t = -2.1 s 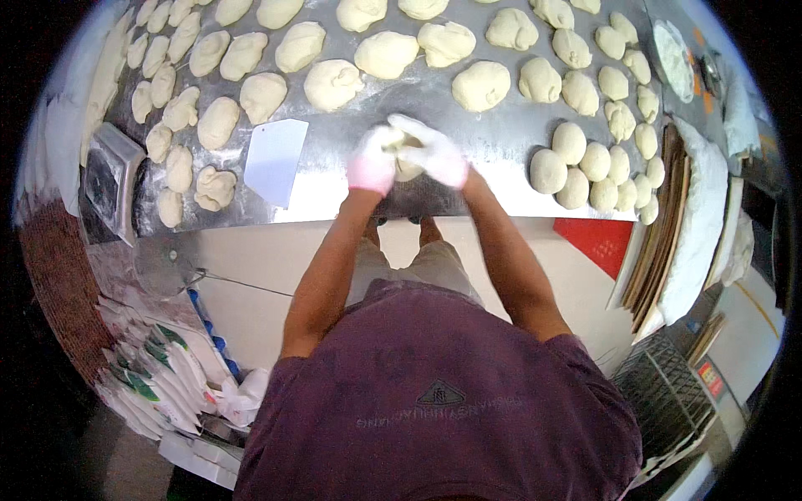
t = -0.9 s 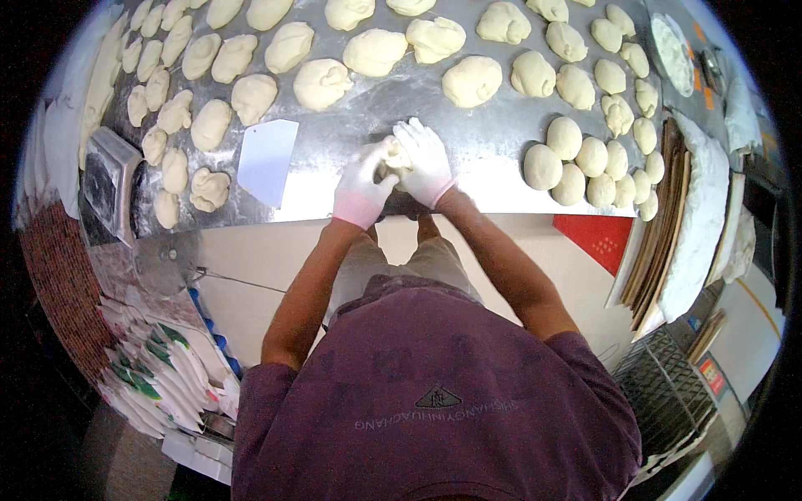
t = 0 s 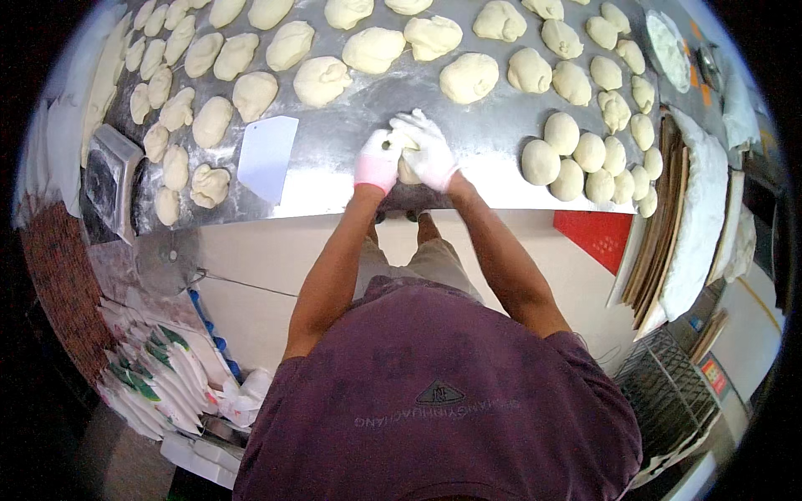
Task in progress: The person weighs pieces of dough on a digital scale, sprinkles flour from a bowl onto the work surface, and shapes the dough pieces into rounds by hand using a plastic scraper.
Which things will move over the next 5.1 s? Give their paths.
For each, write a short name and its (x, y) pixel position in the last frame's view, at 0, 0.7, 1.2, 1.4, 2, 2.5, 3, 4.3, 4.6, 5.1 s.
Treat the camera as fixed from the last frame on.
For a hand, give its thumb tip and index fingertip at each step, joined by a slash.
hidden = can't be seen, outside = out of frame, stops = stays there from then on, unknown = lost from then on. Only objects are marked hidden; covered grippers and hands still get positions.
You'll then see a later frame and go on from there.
smooth dough ball: (406, 157) (430, 169) (440, 182) (450, 166) (431, 168) (451, 168) (502, 138) stops
white plastic scraper: (267, 158) (267, 158) (267, 158) (267, 158) (327, 162) (398, 150) (348, 166) (218, 182) stops
crumpled dough piece: (209, 184) (209, 184) (209, 184) (209, 184) (209, 184) (209, 184) (209, 184) (299, 143) (320, 150) (324, 169)
left hand: (382, 148)/(381, 141) (401, 156)/(400, 148) (412, 174)/(417, 165) (351, 154)/(343, 141) (312, 165)/(292, 163) (374, 154)/(373, 149) (322, 177)/(322, 168) (256, 152)/(243, 137) (295, 151)/(296, 139) (310, 168)/(306, 158)
right hand: (393, 157)/(383, 127) (409, 168)/(402, 137) (422, 174)/(414, 152) (432, 167)/(423, 153) (329, 206)/(321, 180) (446, 173)/(457, 151) (481, 146)/(490, 121) (298, 150)/(293, 132) (312, 164)/(317, 132) (318, 189)/(317, 150)

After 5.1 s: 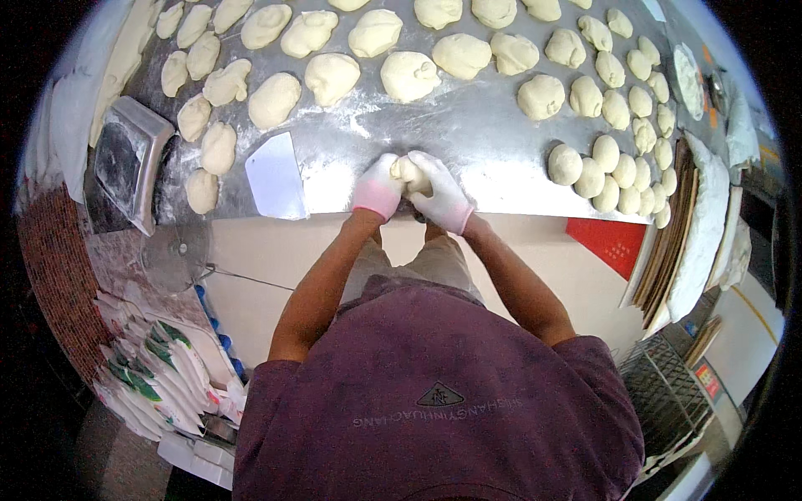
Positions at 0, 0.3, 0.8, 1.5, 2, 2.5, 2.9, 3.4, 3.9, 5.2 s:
crumpled dough piece: (407, 174) (395, 136) (389, 134) (374, 161) (384, 158) (391, 149) (407, 150) (426, 162) (427, 158) (477, 172)
left hand: (386, 171)/(380, 160) (372, 139)/(365, 116) (313, 153)/(303, 138) (361, 171)/(342, 142) (359, 160)/(356, 145) (372, 142)/(368, 137) (381, 147)/(379, 138) (399, 154)/(403, 151) (401, 152)/(403, 143) (450, 182)/(455, 171)
right hand: (393, 193)/(395, 153) (395, 143)/(391, 118) (371, 166)/(351, 148) (367, 172)/(361, 164) (383, 165)/(381, 132) (376, 148)/(376, 113) (389, 152)/(387, 120) (405, 160)/(400, 130) (414, 156)/(405, 129) (463, 174)/(452, 147)

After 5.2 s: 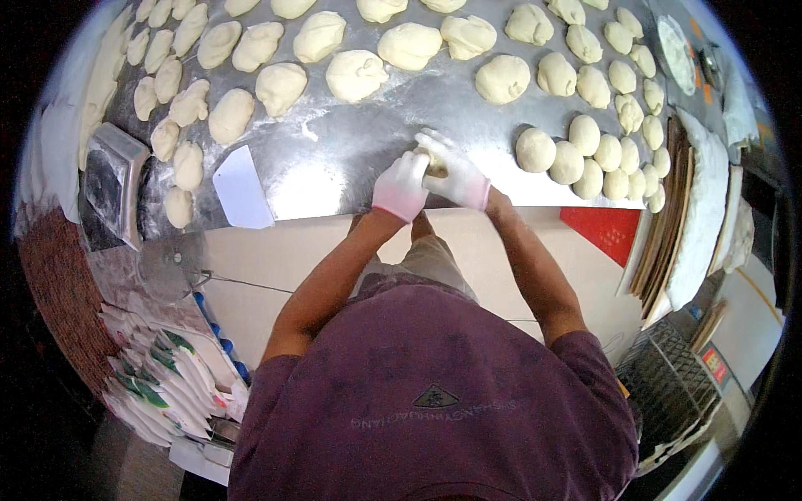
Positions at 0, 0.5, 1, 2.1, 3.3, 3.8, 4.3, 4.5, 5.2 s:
white plastic scraper: (242, 188) (242, 188) (242, 188) (242, 188) (321, 195) (364, 156) (306, 129) (311, 106) (246, 179)
crumpled dough piece: (430, 163) (422, 157) (422, 152) (438, 172) (428, 170) (464, 167) (504, 169) stops
plump folded dough piece: (356, 75) (356, 75) (356, 75) (356, 75) (356, 75) (356, 75) (356, 75) (356, 75) (326, 109)
left hand: (405, 176)/(408, 164) (402, 153)/(398, 138) (389, 155)/(395, 135) (405, 172)/(412, 160) (294, 193)/(286, 189) (357, 163)/(362, 150) (280, 135)/(272, 136) (288, 103)/(283, 101) (217, 181)/(200, 176)
right hand: (417, 166)/(403, 139) (407, 165)/(404, 138) (407, 152)/(399, 120) (417, 170)/(405, 145) (341, 195)/(336, 168) (439, 167)/(460, 139) (461, 155)/(471, 129) (420, 124)/(436, 93) (306, 119)/(326, 88)

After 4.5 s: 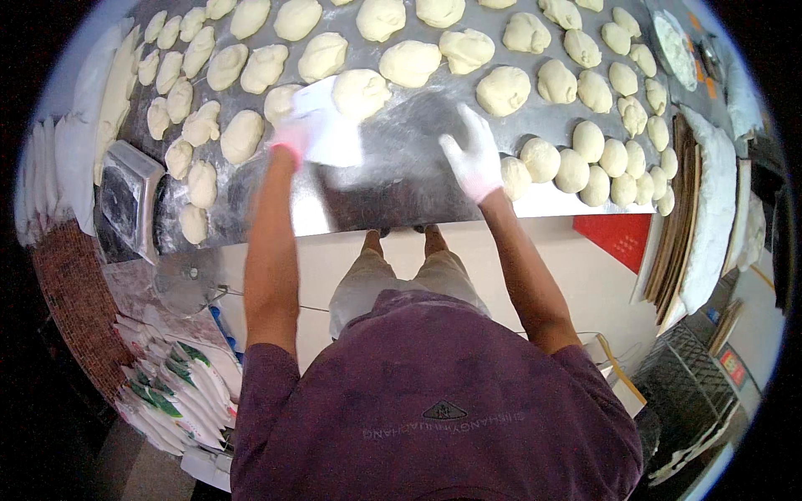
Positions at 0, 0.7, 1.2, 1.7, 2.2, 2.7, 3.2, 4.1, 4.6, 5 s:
white plastic scraper: (326, 123) (263, 192) stops
plump folded dough piece: (360, 94) (340, 126) (340, 156) (347, 160) (355, 147) (368, 149) (389, 154) (400, 160) (417, 171) (412, 164)
left hand: (303, 119)/(298, 117) (234, 192)/(218, 187) (311, 150)/(305, 141) (324, 167)/(321, 153) (335, 149)/(333, 138) (338, 145)/(335, 135) (360, 158)/(358, 146) (375, 154)/(374, 145) (392, 170)/(396, 160) (396, 162)/(394, 148)
right hand: (429, 140)/(444, 109) (320, 135)/(339, 105) (324, 151)/(322, 129) (331, 178)/(327, 143) (349, 151)/(345, 119) (350, 149)/(346, 122) (376, 158)/(368, 131) (384, 161)/(376, 133) (403, 172)/(400, 141) (397, 166)/(391, 136)

